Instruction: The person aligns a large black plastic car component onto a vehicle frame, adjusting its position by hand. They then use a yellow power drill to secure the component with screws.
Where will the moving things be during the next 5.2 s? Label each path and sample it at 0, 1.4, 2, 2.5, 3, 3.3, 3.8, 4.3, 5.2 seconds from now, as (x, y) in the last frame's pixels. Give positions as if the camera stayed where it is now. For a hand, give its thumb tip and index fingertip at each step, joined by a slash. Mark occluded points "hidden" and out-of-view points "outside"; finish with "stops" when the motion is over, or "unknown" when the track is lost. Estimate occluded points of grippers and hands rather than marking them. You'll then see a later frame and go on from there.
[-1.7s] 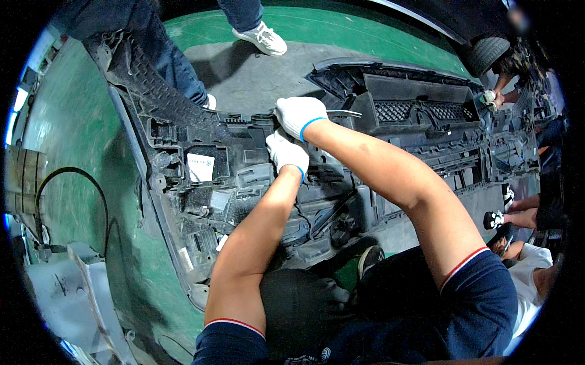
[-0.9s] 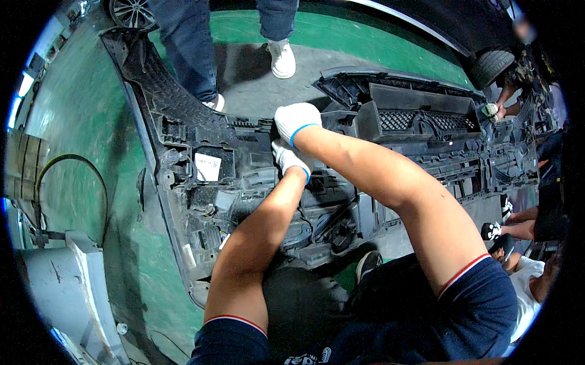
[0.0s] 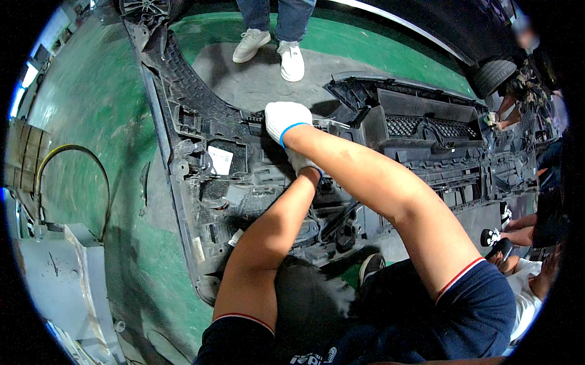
large black plastic car bumper: (347, 205) (347, 205) (347, 205) (347, 177) (361, 177) (360, 178) (370, 188) (364, 229) (355, 188)
metal pry tool: (327, 121) (259, 115) (303, 112) (298, 114) (310, 112) (313, 98) (321, 95) (265, 178) (226, 142)
left hand: (319, 132)/(319, 127) (315, 138)/(308, 133) (323, 137)/(305, 132) (147, 94)/(131, 103) (145, 93)/(127, 95) (149, 108)/(129, 112) (155, 135)/(145, 126) (177, 182)/(162, 152) (203, 198)/(181, 165)
right hand: (272, 117)/(273, 119) (270, 113)/(270, 113) (302, 126)/(310, 121) (299, 125)/(304, 120) (309, 120)/(316, 118) (312, 113)/(319, 110) (320, 105)/(324, 102) (218, 161)/(211, 157) (212, 156)/(221, 149)

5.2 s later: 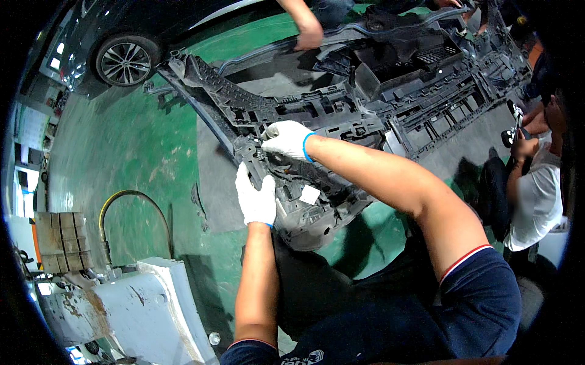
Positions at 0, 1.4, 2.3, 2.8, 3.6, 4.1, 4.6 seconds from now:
large black plastic car bumper: (361, 128) (363, 119) (333, 160) (333, 152) (331, 122) (330, 130) (334, 132)
metal pry tool: (267, 136) hidden (265, 114) (270, 124) (264, 143) stops
left hand: (266, 179)/(242, 164) (259, 151)/(232, 145) (261, 151)/(241, 149) stops
right hand: (263, 148)/(265, 143) (244, 140)/(250, 133) (268, 136)/(275, 135) (269, 139)/(276, 141) (266, 150)/(264, 136) (265, 151)/(264, 135) (260, 148)/(261, 135)

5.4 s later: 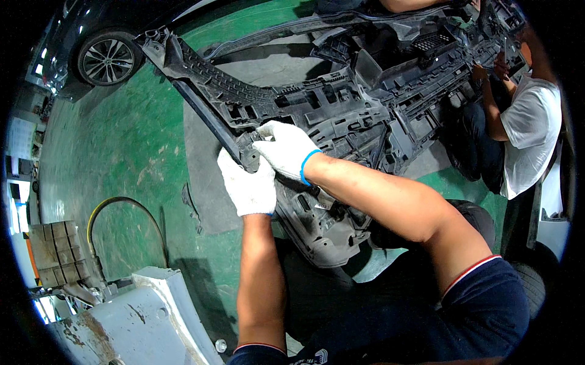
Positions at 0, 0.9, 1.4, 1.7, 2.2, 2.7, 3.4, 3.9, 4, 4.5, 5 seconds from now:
large black plastic car bumper: (361, 123) (360, 124) (363, 124) (358, 124) (361, 123) (380, 112) (375, 110) (374, 106) (372, 106) (365, 116) (379, 109)
metal pry tool: hidden (311, 187) (315, 179) (307, 158) (293, 122) (277, 85) (280, 80) (288, 84) (280, 65) (266, 147) (292, 86)
right hand: (255, 144)/(262, 132) (252, 141)/(259, 136) (264, 134)/(258, 138) (264, 141)/(264, 130) (265, 119)/(262, 110) (269, 102)/(273, 98) (256, 46)/(243, 51) (275, 38)/(258, 42) (265, 53)/(254, 55) (263, 139)/(260, 136) (264, 75)/(268, 92)

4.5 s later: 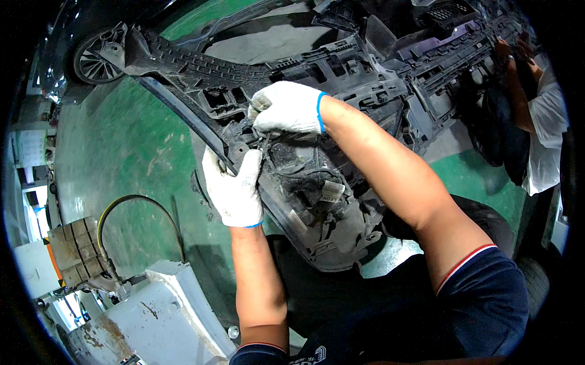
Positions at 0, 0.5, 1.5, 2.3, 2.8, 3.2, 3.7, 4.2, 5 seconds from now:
large black plastic car bumper: (377, 96) (394, 87) (355, 96) (365, 108) (361, 107) (364, 106) (364, 104) (368, 102) (368, 85)
metal pry tool: (261, 137) (278, 67) (264, 102) (266, 109) (250, 114) (248, 112) (248, 116) (251, 113) (236, 113)
left hand: (253, 150)/(223, 134) (251, 150)/(220, 135) (266, 157)/(230, 134) (263, 161)/(225, 141) (264, 162)/(226, 143) (263, 161)/(226, 144) (262, 161)/(228, 141) (264, 162)/(227, 142) (250, 159)/(226, 143)
right hand: (257, 129)/(255, 123) (241, 59)/(251, 76) (262, 120)/(260, 111) (260, 129)/(256, 119) (253, 131)/(251, 115) (242, 125)/(254, 115) (246, 127)/(254, 113) (249, 137)/(253, 119) (250, 138)/(248, 115)

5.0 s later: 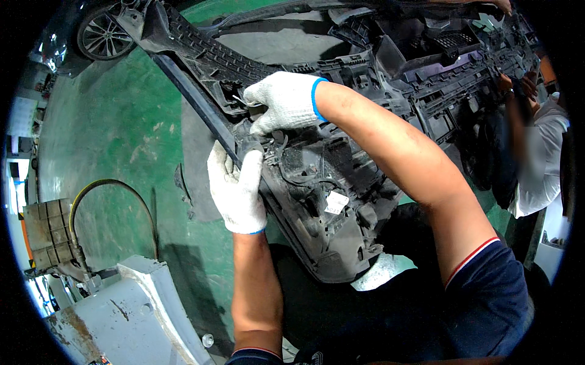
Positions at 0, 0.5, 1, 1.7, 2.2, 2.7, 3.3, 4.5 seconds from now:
large black plastic car bumper: (388, 96) (350, 169) (364, 161) (364, 155) (355, 168) (351, 162) (362, 154) (378, 117)
metal pry tool: (247, 103) (247, 103) (248, 109) (234, 101) hidden hidden (249, 102) (257, 140)
left hand: (256, 153)/(231, 133) (240, 150)/(228, 135) (229, 149)/(219, 137) (233, 147)/(227, 135) (219, 150)/(208, 138) (220, 163)/(211, 144) (239, 152)/(225, 135) (247, 159)/(229, 138)
right hand: (258, 132)/(258, 108) (259, 132)/(252, 110) (267, 131)/(251, 117) (259, 131)/(249, 127) (261, 130)/(249, 125) (259, 134)/(244, 128) (262, 124)/(251, 112) (269, 152)/(255, 137)

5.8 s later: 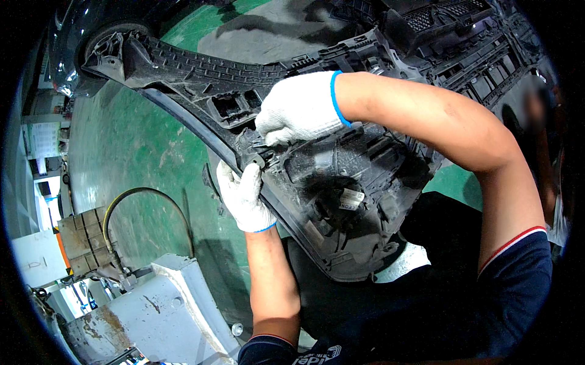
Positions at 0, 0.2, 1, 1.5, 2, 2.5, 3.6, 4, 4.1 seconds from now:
large black plastic car bumper: (384, 146) (383, 136) (390, 95) (387, 137) (380, 130) (394, 133) (385, 99) (380, 92) (383, 90)
metal pry tool: (262, 146) (262, 144) (260, 141) (267, 107) (268, 95) (300, 92) (281, 130) (279, 128) (285, 119)
small black parking sensor: hidden hidden hidden hidden (254, 122) (291, 127) (277, 145) (275, 142) (284, 137)
left hand: (252, 161)/(236, 145) (252, 164)/(235, 147) (250, 162)/(236, 148) (253, 161)/(234, 143) (255, 159)/(231, 142) (246, 159)/(218, 145) (289, 178)/(254, 140) stops
right hand: (271, 142)/(277, 134) (269, 143)/(272, 134) (274, 143)/(275, 136) (266, 133)/(260, 105) (271, 120)/(266, 108) (295, 129)/(279, 124) (280, 166)/(278, 147) (281, 161)/(280, 153) (291, 153)/(292, 147)

